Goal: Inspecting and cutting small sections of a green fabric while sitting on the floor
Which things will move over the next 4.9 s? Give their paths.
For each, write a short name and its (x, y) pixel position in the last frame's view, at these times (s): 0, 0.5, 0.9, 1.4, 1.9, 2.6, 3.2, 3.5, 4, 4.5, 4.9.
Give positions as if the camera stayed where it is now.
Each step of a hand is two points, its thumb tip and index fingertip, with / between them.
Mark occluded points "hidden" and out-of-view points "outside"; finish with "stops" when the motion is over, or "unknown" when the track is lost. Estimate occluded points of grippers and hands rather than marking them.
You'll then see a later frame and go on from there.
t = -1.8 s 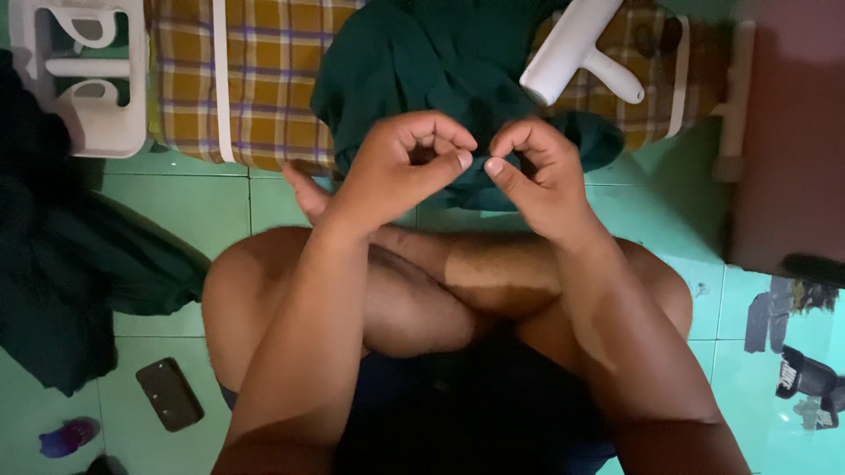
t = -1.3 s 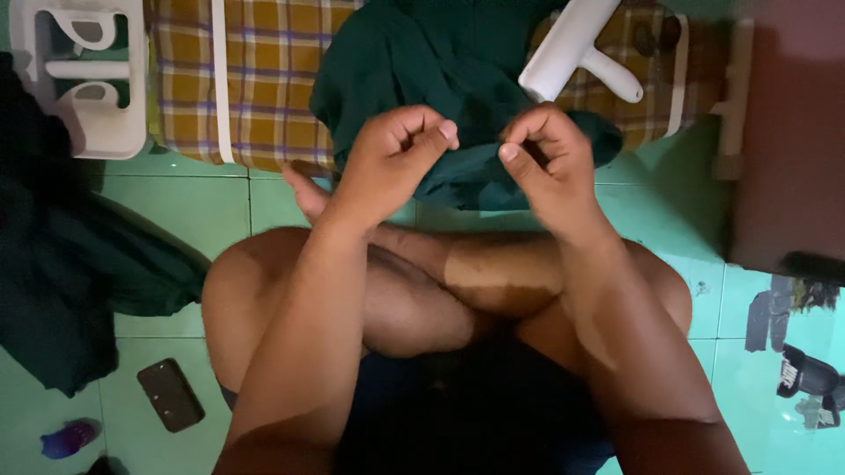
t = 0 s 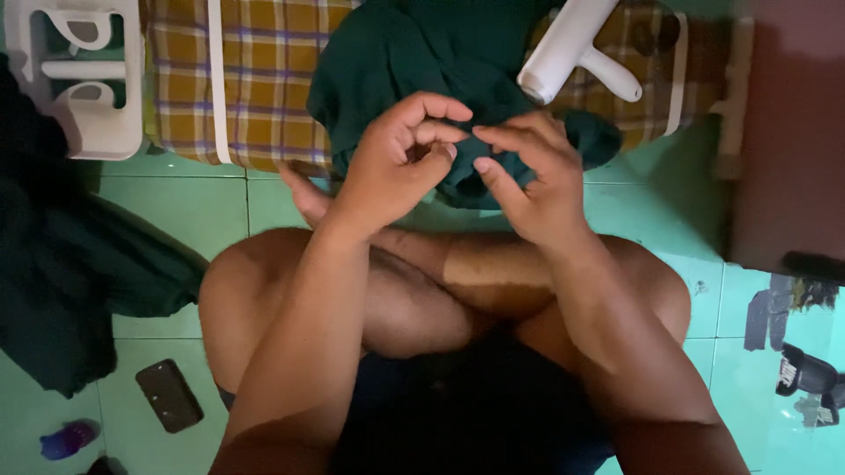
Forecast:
left hand: (449, 143)/(468, 119) (438, 142)/(456, 105) (440, 134)/(456, 111) (451, 136)/(464, 118) (440, 125)/(453, 109) (451, 134)/(464, 118) (446, 138)/(477, 130) (480, 156)/(485, 122) (470, 147)/(493, 108) (480, 147)/(489, 130) (469, 139)/(475, 136)
right hand: (477, 159)/(478, 131) (518, 128)/(510, 138) (507, 139)/(503, 130) (501, 143)/(503, 148) (711, 59)/(770, 33) (486, 147)/(489, 136) (472, 162)/(476, 164) (485, 152)/(489, 158) (498, 135)/(495, 140) (498, 134)/(496, 141) (514, 126)/(515, 131)

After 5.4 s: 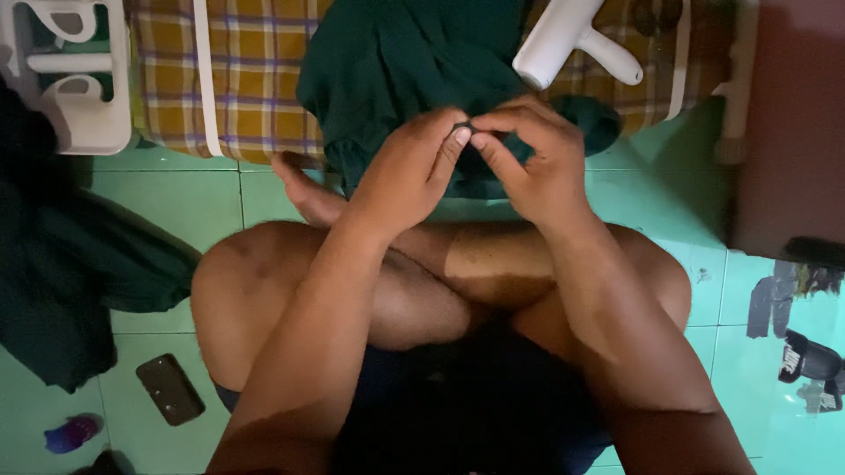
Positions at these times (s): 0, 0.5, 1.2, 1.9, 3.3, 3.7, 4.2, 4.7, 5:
left hand: (462, 127)/(475, 135) (480, 146)/(493, 113) (475, 130)/(482, 106) (469, 129)/(471, 139) (476, 142)/(469, 132) (476, 142)/(466, 134) (473, 141)/(470, 134) (472, 140)/(466, 147) (472, 139)/(469, 145)
right hand: (475, 131)/(471, 118) (498, 122)/(495, 130) (486, 124)/(482, 135) (491, 121)/(484, 127) (495, 119)/(496, 118) (495, 118)/(498, 129) (484, 139)/(478, 120) (476, 137)/(474, 132) (482, 128)/(484, 138)

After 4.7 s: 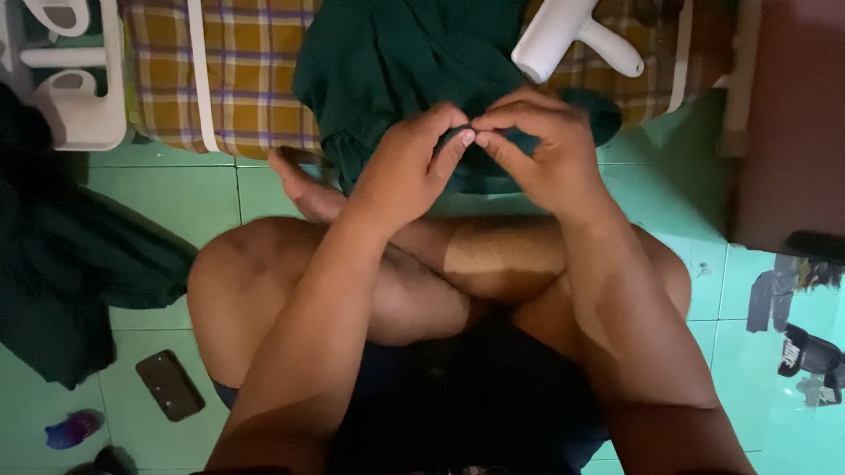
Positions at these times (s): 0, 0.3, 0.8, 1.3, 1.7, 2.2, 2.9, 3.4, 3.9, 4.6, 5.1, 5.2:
black-handled scissors: (659, 7) (659, 7) (659, 7) (659, 7) (659, 7) (659, 7) (659, 7) (659, 7) (659, 7) (677, 63) (687, 84) (681, 93)
left hand: (471, 134)/(465, 142) (471, 133)/(469, 140) (465, 128)/(475, 133) (465, 128)/(455, 152) (470, 131)/(466, 146) (476, 134)/(478, 135) (465, 129)/(466, 138) (459, 120)/(460, 126) (446, 111)/(453, 109) (437, 107)/(439, 113) (438, 94)/(442, 102) (437, 94)/(443, 104)
right hand: (475, 131)/(473, 127) (482, 122)/(484, 132) (512, 103)/(498, 141) (465, 144)/(462, 120) (480, 121)/(482, 135) (488, 114)/(491, 164) (501, 112)/(504, 124) (704, 27)/(710, 17) outside/(647, 24) (738, 26)/(726, 55) (694, 77)/(674, 78) (666, 101)/(672, 95)

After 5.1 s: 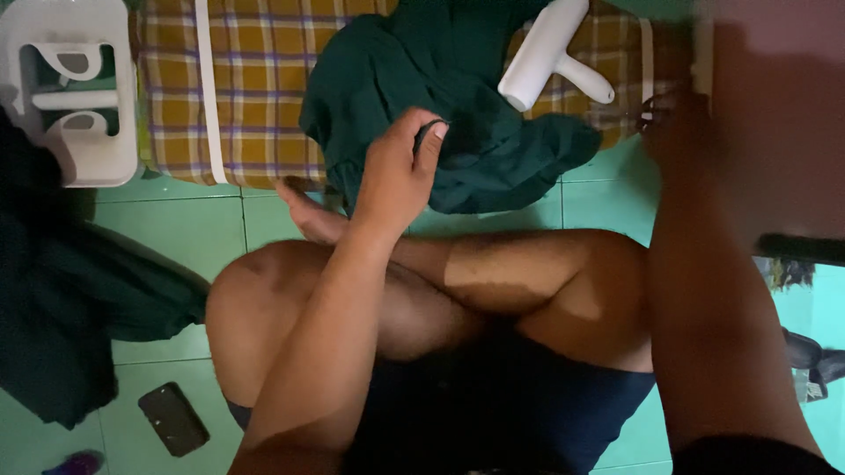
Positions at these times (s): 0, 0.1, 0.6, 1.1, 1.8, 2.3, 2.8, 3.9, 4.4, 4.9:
dark green garment: (433, 102) (431, 102) (429, 103) (431, 95) (422, 105) stops
black-handled scissors: (656, 111) (652, 118) (674, 120) (490, 136) (452, 150) (456, 144) (456, 144) (470, 134) (454, 142) (455, 141)
left hand: (440, 127)/(442, 134) (439, 127)/(444, 136) (420, 129)/(434, 118) (415, 115)/(425, 91) (428, 125)/(433, 105) (439, 134)/(440, 112) (443, 134)/(441, 112) (440, 133)/(439, 107) (437, 134)/(435, 116) (439, 132)/(438, 118)
right hand: (660, 102)/(643, 103) (638, 124)/(643, 119) (666, 120)/(673, 147) (480, 175)/(495, 160) (454, 187)/(464, 174) (455, 180)/(471, 173) (456, 179)/(472, 175) (469, 167)/(482, 166) (458, 181)/(477, 160) (463, 177)/(477, 160)

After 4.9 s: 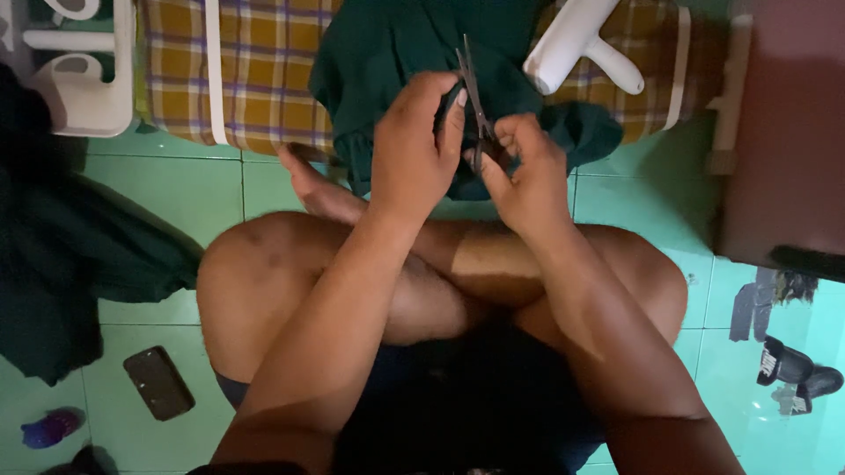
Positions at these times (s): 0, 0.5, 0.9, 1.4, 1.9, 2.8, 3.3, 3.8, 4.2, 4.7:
dark green garment: (440, 71) (442, 71) (443, 72) (444, 78) (443, 71) (449, 74) (448, 74) (458, 80) stops
black-handled scissors: (478, 113) (543, 102) (675, 89) (676, 80) (671, 85) (653, 102) stops
left hand: (462, 102)/(463, 87) (459, 96)/(468, 72) (459, 90)/(470, 66) (443, 93)/(459, 79) (451, 95)/(457, 84) (486, 130)/(480, 141) (486, 129)/(483, 132) (487, 143)/(495, 140) (472, 157)/(453, 171) (439, 156)/(430, 172)
right hand: (480, 156)/(496, 138) (538, 119)/(543, 112) (663, 99)/(653, 102) (655, 109)/(652, 102) (598, 76)/(597, 75) (549, 125)/(542, 106) (530, 119)/(541, 118) (667, 53)/(676, 55) (722, 51)/(723, 50) (777, 66)/(767, 64)

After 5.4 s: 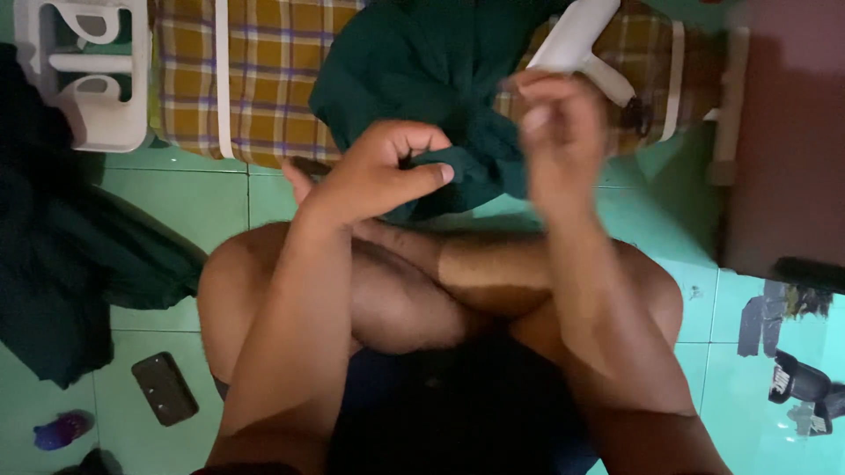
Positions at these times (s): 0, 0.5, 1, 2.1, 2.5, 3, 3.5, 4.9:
left hand: (452, 167)/(452, 177) (449, 154)/(426, 174) (440, 151)/(419, 175) (507, 177)/(513, 143) (500, 171)/(472, 195) (480, 167)/(477, 148) (476, 157)/(474, 148) (475, 147)/(477, 148)
right hand: (534, 110)/(524, 99) (566, 99)/(578, 124) (706, 63)/(694, 96) (613, 92)/(594, 109) (585, 80)/(570, 102) (551, 107)/(549, 117) (518, 138)/(522, 136) (490, 144)/(504, 76)

